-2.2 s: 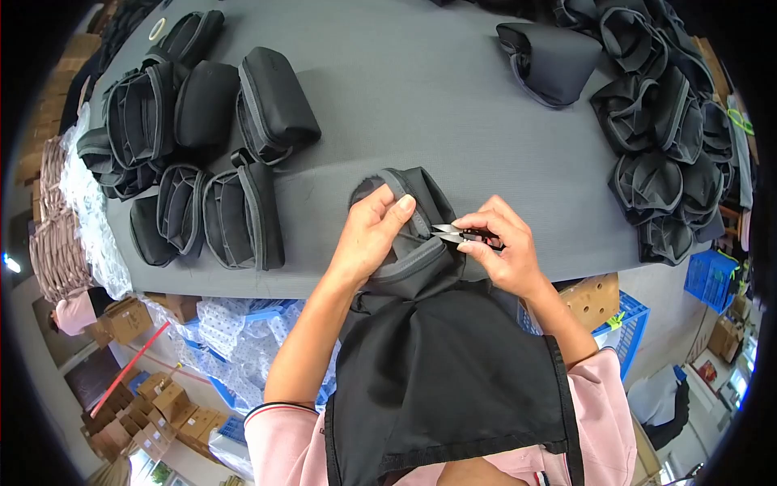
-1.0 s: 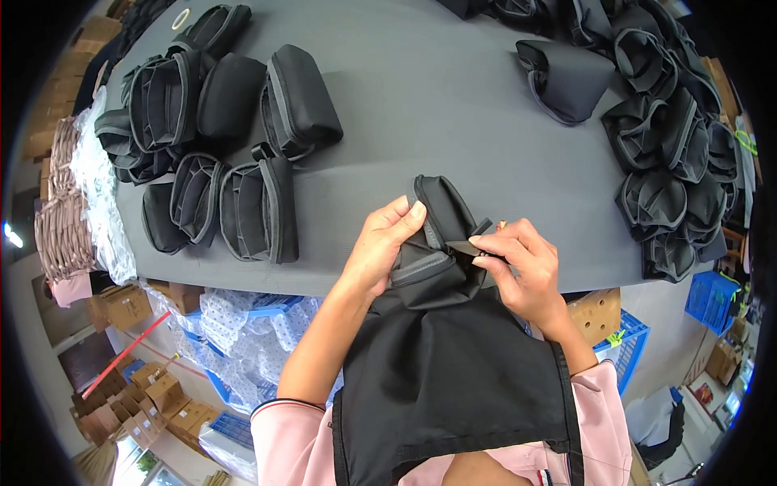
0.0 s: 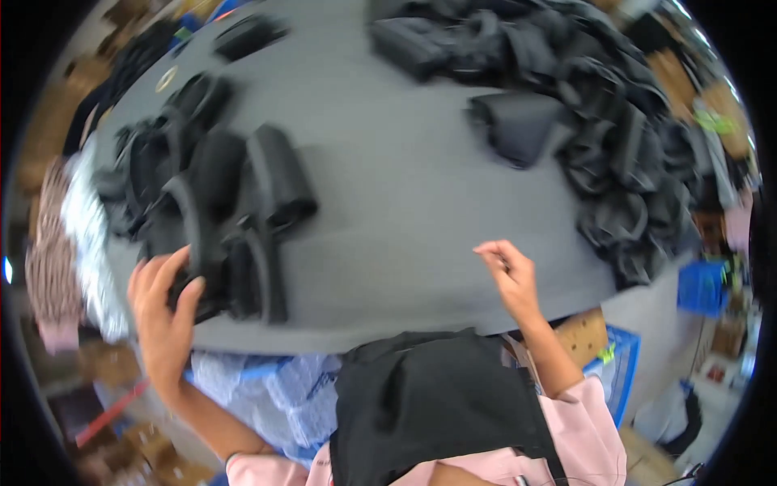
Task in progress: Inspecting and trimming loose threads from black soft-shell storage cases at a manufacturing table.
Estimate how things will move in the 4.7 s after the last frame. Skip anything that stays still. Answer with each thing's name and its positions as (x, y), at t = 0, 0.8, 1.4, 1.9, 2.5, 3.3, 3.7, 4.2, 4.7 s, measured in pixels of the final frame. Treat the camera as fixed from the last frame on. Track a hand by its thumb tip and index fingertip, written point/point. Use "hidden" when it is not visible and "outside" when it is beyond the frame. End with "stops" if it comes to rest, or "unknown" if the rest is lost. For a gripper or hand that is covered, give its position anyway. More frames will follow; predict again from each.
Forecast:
black thread snips with orange cord: (504, 265) (537, 120) (459, 264) (458, 267) (444, 271) (460, 279) (438, 287) (451, 287) hidden
black soft-shell case: (185, 241) (196, 256) stops
black soft-shell case: (516, 126) (492, 141) (382, 253) (372, 254) (374, 255) (378, 248) (377, 249) (381, 244) (372, 245)
left hand: (196, 285)/(186, 256) (354, 248)/(348, 225) (434, 292)/(405, 263) (418, 275)/(404, 261) (423, 276)/(410, 262) (406, 254)/(409, 261) (408, 253)/(397, 275) (415, 251)/(402, 272) (388, 246)/(390, 265)
right hand: (482, 256)/(480, 251) (527, 130)/(525, 116) (440, 268)/(440, 273) (442, 274)/(448, 258) (450, 279)/(449, 262) (451, 282)/(455, 271) (436, 296)/(441, 280) (449, 292)/(451, 282) (649, 351)/(631, 368)

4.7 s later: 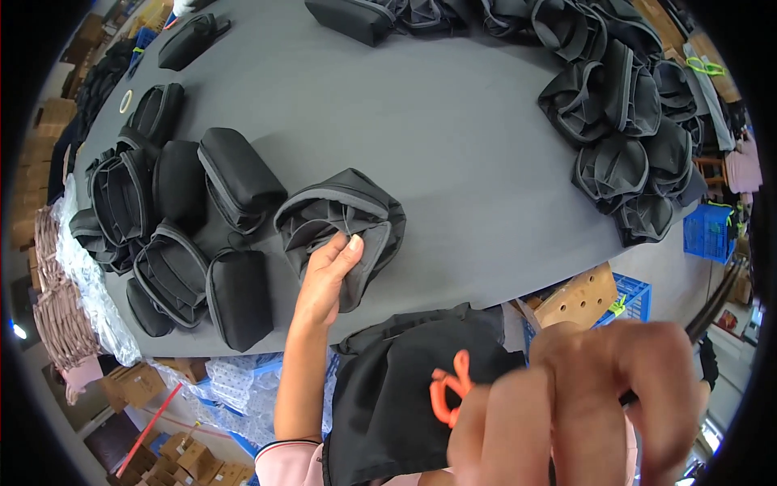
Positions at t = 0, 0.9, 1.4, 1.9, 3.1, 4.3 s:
black thread snips with orange cord: hidden hidden hidden (467, 262) (439, 227) (456, 289)
black soft-shell case: (341, 231) (339, 234) (350, 228) (339, 231) (383, 279) (373, 283)
left hand: (357, 231)/(364, 250) (366, 232)/(365, 256) (377, 223)/(383, 242) (361, 224)/(376, 247) (413, 299)/(408, 285) (421, 308)/(412, 288)

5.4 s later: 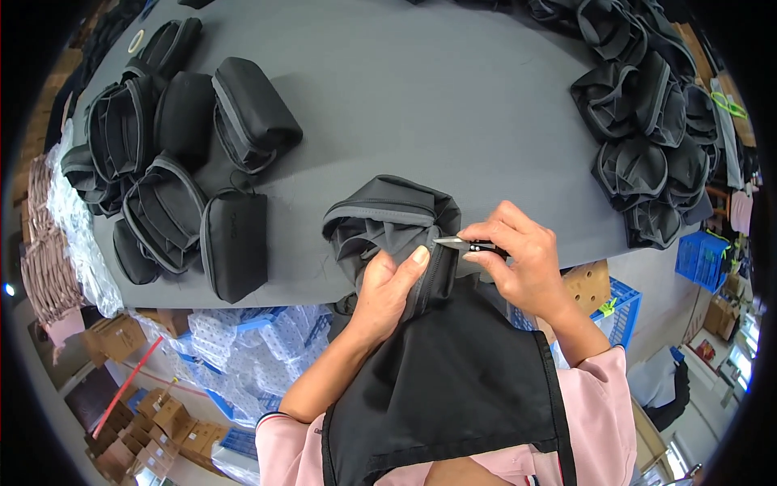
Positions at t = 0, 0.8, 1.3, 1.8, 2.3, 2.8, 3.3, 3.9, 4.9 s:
black thread snips with orange cord: (470, 245) (460, 224) (432, 176) (466, 205) (439, 223) (459, 221) (433, 209) (430, 197) (432, 213)
black soft-shell case: (392, 241) (364, 221) (360, 200) (363, 229) (365, 230) (364, 227) (359, 226) stops
left hand: (422, 245)/(400, 275) (366, 199)/(393, 199) (396, 185)/(394, 192) (401, 199)/(395, 196) (402, 200)/(394, 200) (400, 190)/(388, 205) (400, 227)/(388, 217) (394, 218)/(379, 217) (402, 209)/(388, 212)
right hand: (472, 258)/(472, 239) (457, 244)/(464, 221) (411, 173)/(422, 172) (443, 207)/(448, 193) (434, 231)/(433, 212) (437, 230)/(443, 214) (419, 218)/(421, 216) (411, 213)/(410, 206) (441, 221)/(440, 207)

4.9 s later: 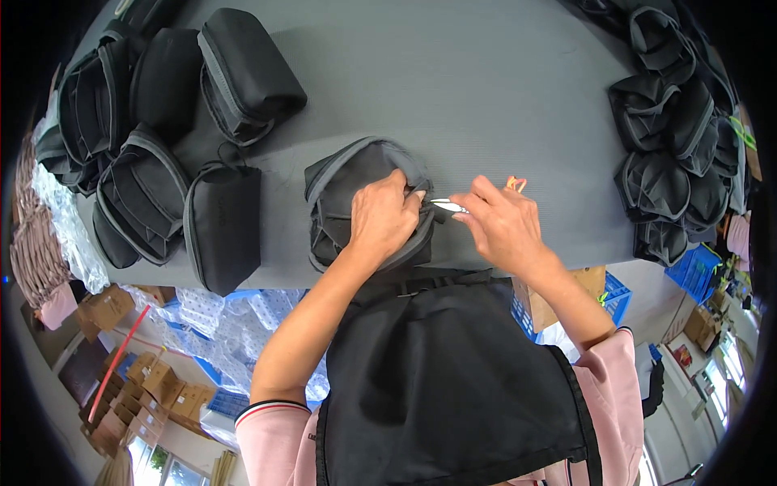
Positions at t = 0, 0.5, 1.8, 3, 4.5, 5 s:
black thread snips with orange cord: (454, 205) (448, 206) (428, 198) (481, 240) (458, 264) (463, 277)
black soft-shell case: (368, 204) (368, 204) (366, 229) (394, 251) (393, 251) (410, 236)
left hand: (417, 195)/(401, 196) (417, 195)/(401, 196) (422, 233)/(398, 224) (445, 258)/(442, 238) (428, 242)/(432, 223) (424, 231)/(434, 224)
right hand: (462, 216)/(464, 201) (459, 214)/(454, 199) (409, 209)/(423, 188) (483, 248)/(484, 226) (467, 268)/(469, 255) (477, 284)/(479, 274)

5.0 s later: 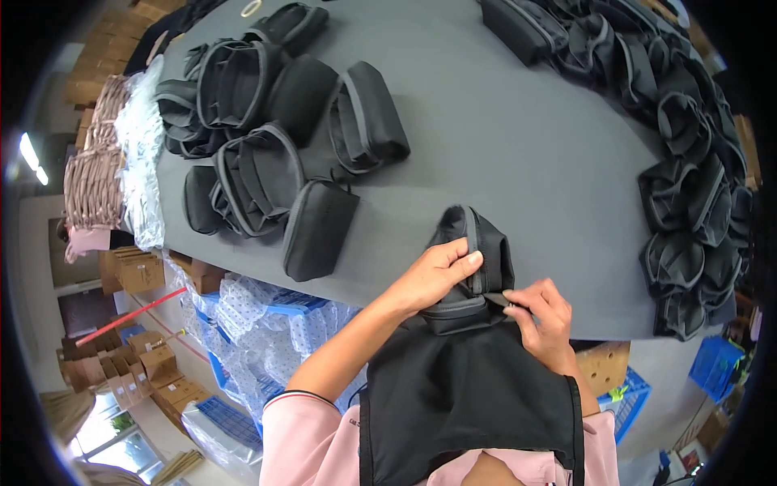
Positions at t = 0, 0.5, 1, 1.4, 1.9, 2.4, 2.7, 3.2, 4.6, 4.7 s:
black thread snips with orange cord: (503, 301) (569, 281) (597, 251) (586, 73) (555, 177) (586, 254) (544, 282) (559, 256) (535, 266) (536, 265)
black soft-shell case: (467, 270) (269, 126) (328, 119) stops
black soft-shell case: (522, 29) (522, 29) (522, 29) (522, 29) (529, 115) (533, 228) (530, 232) (499, 223) (472, 225) (472, 225)
left hand: (481, 257)/(488, 259) (319, 173)/(295, 123) (280, 158)/(265, 135) (366, 144)/(371, 113) (496, 193)/(515, 171) (480, 199)/(473, 185) (482, 240)/(493, 229) (520, 254)/(507, 245) (508, 246)/(484, 261) (507, 246)/(484, 260)
right hand: (512, 311)/(516, 298) (559, 272)/(554, 267) (582, 234)/(570, 239) (577, 72)/(581, 70) (551, 183)/(556, 172) (570, 255)/(570, 237) (534, 275)/(536, 259) (541, 250)/(539, 256) (539, 275)/(545, 264) (539, 274)/(544, 261)

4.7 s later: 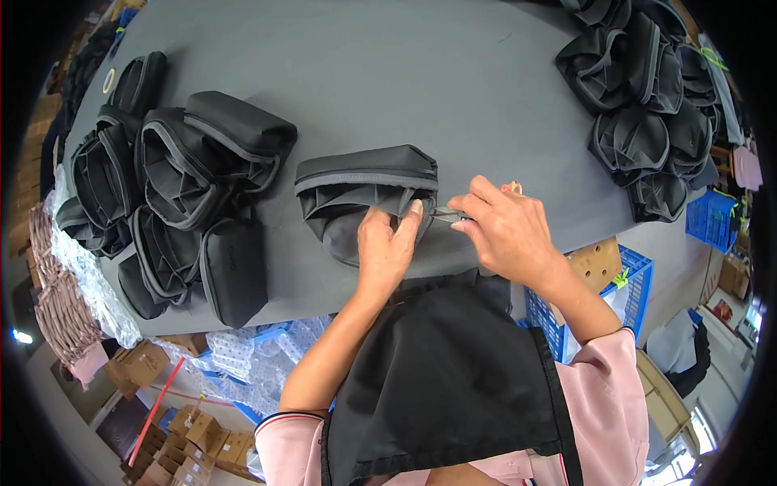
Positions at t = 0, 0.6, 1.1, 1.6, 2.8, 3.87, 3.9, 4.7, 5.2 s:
black thread snips with orange cord: (455, 215) (451, 216) (459, 214) (441, 226) (445, 213) (461, 258) (460, 262) (443, 256) (456, 256)
black soft-shell case: (367, 199) (367, 201) (367, 187) (367, 184) (369, 189) (371, 248) (372, 248) (378, 247) (383, 248)
left hand: (417, 204)/(401, 226) (420, 204)/(400, 230) (411, 189)/(407, 206) (427, 178)/(408, 205) (420, 237)/(401, 187) (426, 291)/(414, 264) (428, 288)/(414, 262) (423, 286)/(415, 269) (404, 270)/(419, 255)
right hand: (464, 223)/(463, 207) (463, 223)/(459, 210) (456, 218)/(459, 204) (442, 235)/(445, 218) (421, 214)/(417, 200) (450, 257)/(453, 236) (452, 265)/(454, 244) (446, 271)/(440, 256) (455, 267)/(450, 249)

